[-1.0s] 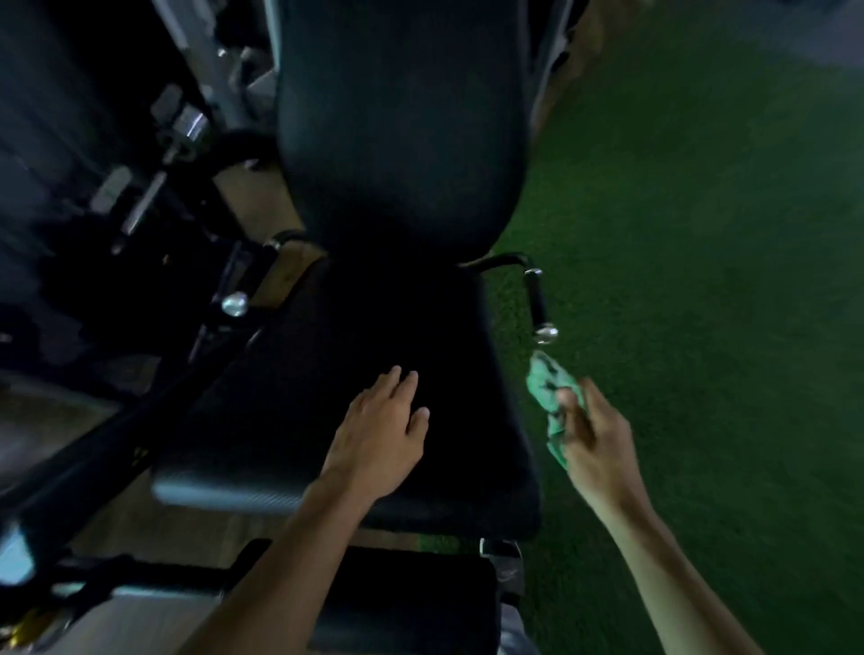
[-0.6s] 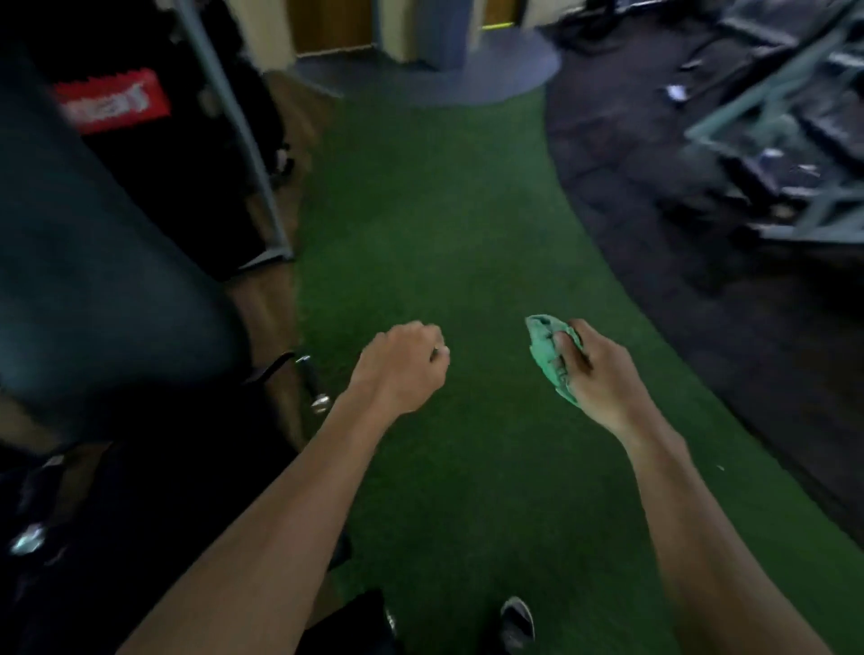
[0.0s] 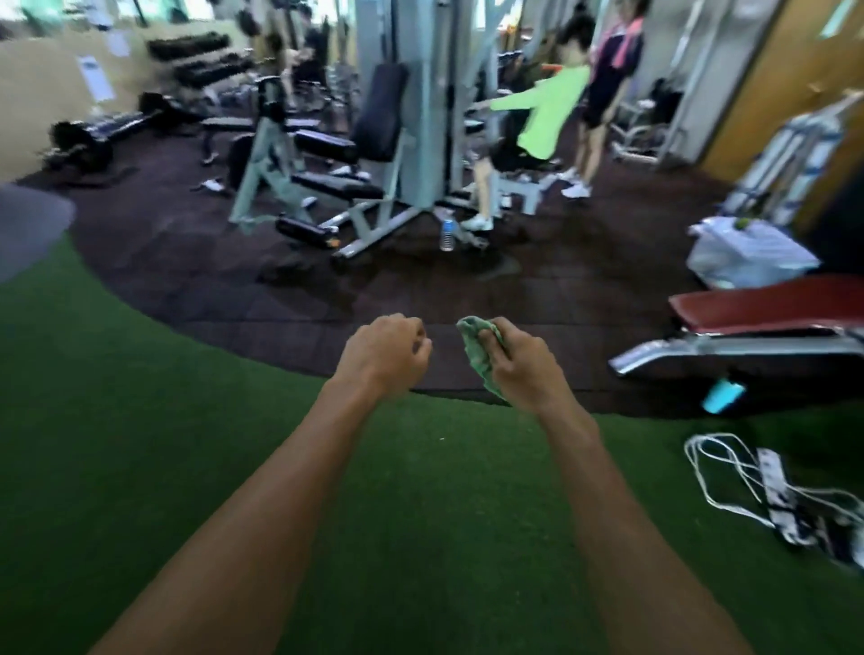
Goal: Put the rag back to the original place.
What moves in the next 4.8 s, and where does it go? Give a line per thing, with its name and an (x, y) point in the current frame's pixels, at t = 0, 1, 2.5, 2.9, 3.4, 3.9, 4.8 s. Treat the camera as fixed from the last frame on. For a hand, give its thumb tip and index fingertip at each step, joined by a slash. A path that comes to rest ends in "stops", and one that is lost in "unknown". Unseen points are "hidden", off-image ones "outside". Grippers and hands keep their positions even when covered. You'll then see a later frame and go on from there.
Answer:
green rag: (479, 350) (625, 202) (765, 129) (800, 124) (832, 142) (815, 172) (777, 224)
left hand: (436, 336)/(426, 341) (605, 189)/(602, 195) (749, 128)/(747, 131) (787, 129)/(786, 133) (826, 146)/(817, 153) (825, 169)/(821, 173) (768, 217)/(767, 221)
right hand: (485, 327)/(488, 336) (630, 191)/(634, 200) (770, 123)/(770, 130) (805, 116)/(804, 129) (840, 135)/(838, 145) (826, 168)/(829, 174) (774, 227)/(785, 224)

